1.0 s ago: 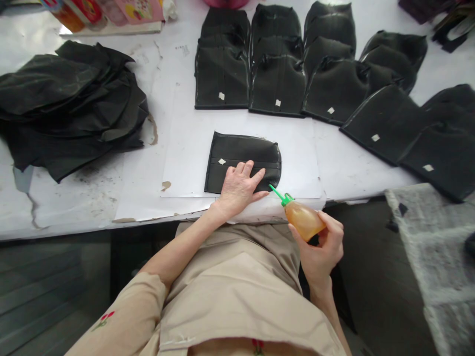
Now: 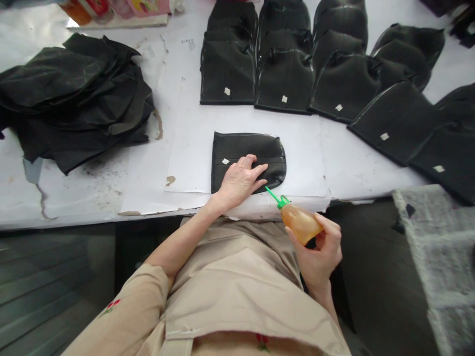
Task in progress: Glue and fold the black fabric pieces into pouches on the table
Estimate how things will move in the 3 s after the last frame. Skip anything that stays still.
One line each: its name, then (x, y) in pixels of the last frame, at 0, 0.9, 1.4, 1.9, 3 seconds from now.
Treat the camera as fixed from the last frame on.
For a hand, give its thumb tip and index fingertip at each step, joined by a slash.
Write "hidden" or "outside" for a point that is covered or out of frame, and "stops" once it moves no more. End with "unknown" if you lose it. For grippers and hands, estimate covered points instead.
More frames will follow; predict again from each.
amber glue bottle with green nozzle: (299, 222) (274, 219) (259, 214) (244, 210) outside
black fabric piece with white sticker: (248, 163) (250, 163) (249, 163) (250, 163) (256, 170)
left hand: (263, 180)/(265, 168) (221, 167)/(219, 160) (215, 167)/(212, 169) (215, 167)/(212, 170) (238, 165)/(239, 150)
right hand: (286, 229)/(314, 217) (264, 228)/(287, 212) (251, 224)/(269, 205) (239, 220)/(252, 200) outside

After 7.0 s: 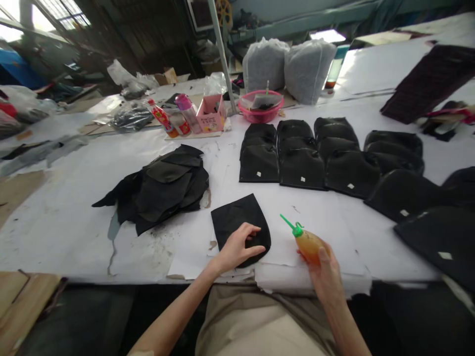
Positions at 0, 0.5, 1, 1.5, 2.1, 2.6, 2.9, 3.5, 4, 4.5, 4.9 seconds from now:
amber glue bottle with green nozzle: (310, 246) (311, 247) (310, 247) (316, 248) (313, 248) (334, 250) (349, 254) (327, 231) (321, 225) (319, 222) (321, 228)
black fabric piece with white sticker: (240, 227) (241, 227) (241, 227) (249, 240) (243, 235) (256, 248) (265, 246) (264, 236) stops
left hand: (263, 249)/(260, 233) (252, 263)/(252, 247) (246, 248)/(248, 252) (220, 208)/(220, 206) (243, 222)/(244, 221) (237, 216)/(237, 215) (272, 211)/(269, 212) (295, 267)/(285, 235) stops
right hand: (320, 246)/(312, 240) (321, 247)/(313, 240) (320, 247)/(313, 240) (328, 247)/(318, 240) (326, 247)/(317, 242) (351, 251)/(335, 244) (368, 257)/(352, 247) (324, 235)/(338, 225) (312, 230)/(328, 215) (311, 227)/(324, 211) (313, 233)/(326, 216)

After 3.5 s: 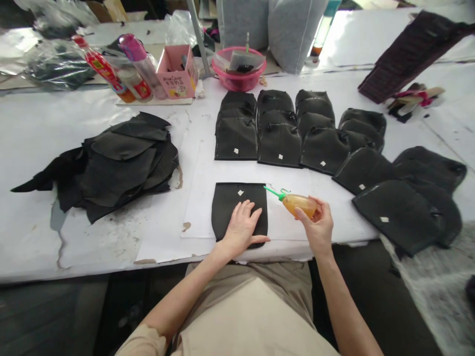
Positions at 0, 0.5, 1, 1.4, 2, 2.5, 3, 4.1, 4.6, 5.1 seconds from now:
amber glue bottle with green nozzle: (298, 205) (294, 199) (292, 197) (293, 202) (296, 214) (299, 227) (300, 236) (303, 249) (301, 249) (322, 249)
left hand: (268, 238)/(260, 210) (268, 238)/(264, 211) (268, 235)/(264, 210) (268, 235)/(263, 210) (268, 234)/(261, 210) (267, 234)/(260, 211) (268, 232)/(261, 209) (255, 230)/(256, 208) (254, 229)/(257, 208) (259, 225)/(258, 205)
right hand: (295, 208)/(308, 199) (285, 204)/(301, 190) (284, 202)/(297, 186) (286, 207)/(298, 191) (289, 220)/(302, 203) (292, 234)/(306, 216) (293, 242)/(308, 224) (296, 257)/(310, 238) (296, 258)/(308, 238) (324, 255)/(324, 237)

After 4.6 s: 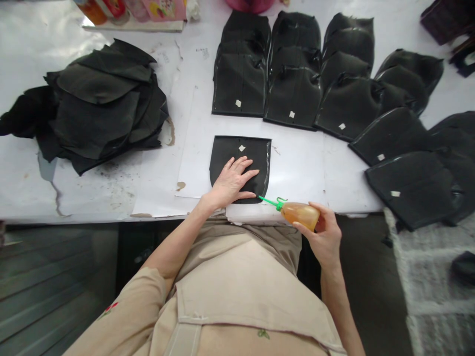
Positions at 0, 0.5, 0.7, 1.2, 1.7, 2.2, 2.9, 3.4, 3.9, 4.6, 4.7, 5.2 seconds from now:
amber glue bottle with green nozzle: (299, 216) (322, 217) (343, 222) (311, 218) (307, 219) (295, 223) (288, 224) (285, 224) (278, 224) (275, 221) (279, 224) (378, 234)
left hand: (253, 194)/(257, 173) (259, 190)/(259, 169) (266, 185)/(261, 167) (268, 184)/(262, 167) (268, 184)/(262, 165) (267, 183)/(262, 165) (250, 186)/(254, 172) (244, 198)/(251, 178) (244, 194)/(253, 177) (244, 192)/(253, 177) (244, 191)/(253, 177) (255, 188)/(258, 171)
right hand: (293, 223)/(309, 206) (324, 222)/(327, 206) (364, 229)/(339, 208) (303, 222)/(325, 212) (296, 225)/(320, 215) (286, 229)/(307, 217) (280, 232)/(300, 217) (278, 231)/(297, 216) (271, 232)/(289, 216) (270, 229)/(285, 213) (279, 228)/(287, 214) (408, 242)/(351, 213)

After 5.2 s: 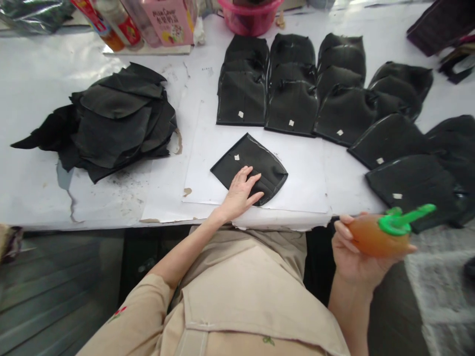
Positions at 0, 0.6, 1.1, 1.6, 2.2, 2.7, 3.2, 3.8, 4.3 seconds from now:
amber glue bottle with green nozzle: (380, 234) (325, 232) (308, 228) (306, 231) (301, 229) (294, 228) (284, 225) (266, 217) (254, 212)
left hand: (258, 193)/(260, 177) (265, 194)/(265, 179) (266, 194)/(266, 179) (266, 194)/(265, 179) (268, 192)/(265, 179) (268, 187)/(265, 180) (249, 176)/(253, 175) (227, 177)/(224, 177) (226, 176)/(224, 178)
right hand: (409, 241)/(353, 215) (323, 234)/(337, 225) (299, 232)/(321, 223) (294, 236)/(319, 228) (291, 235)/(314, 225) (283, 234)/(305, 223) (273, 231)/(294, 218) (258, 225)/(276, 210) (247, 220)/(262, 203)

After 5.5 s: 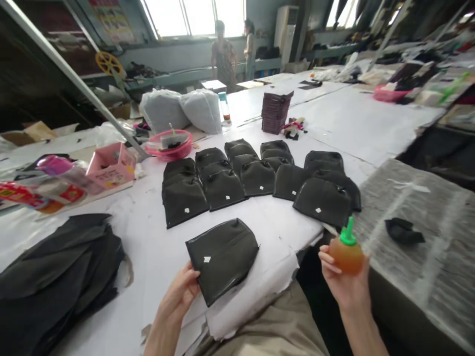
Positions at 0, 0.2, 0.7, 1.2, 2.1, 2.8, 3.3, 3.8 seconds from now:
amber glue bottle with green nozzle: (347, 253) (350, 257) (368, 271) (362, 267) (355, 266) (343, 265) (337, 267) (336, 266)
black fabric piece with white sticker: (223, 257) (232, 248) (264, 184) (274, 167) (275, 181) (278, 190) stops
left hand: (205, 270)/(205, 259) (218, 256)/(216, 239) (256, 192)/(255, 179) (268, 174)/(267, 166) (273, 190)/(271, 180) (276, 207)/(272, 201) stops
right hand: (369, 255)/(336, 242) (372, 259)/(340, 247) (391, 272)/(357, 258) (382, 266)/(350, 254) (373, 263)/(345, 255) (358, 262)/(334, 255) (353, 262)/(329, 256) (351, 262)/(329, 255)

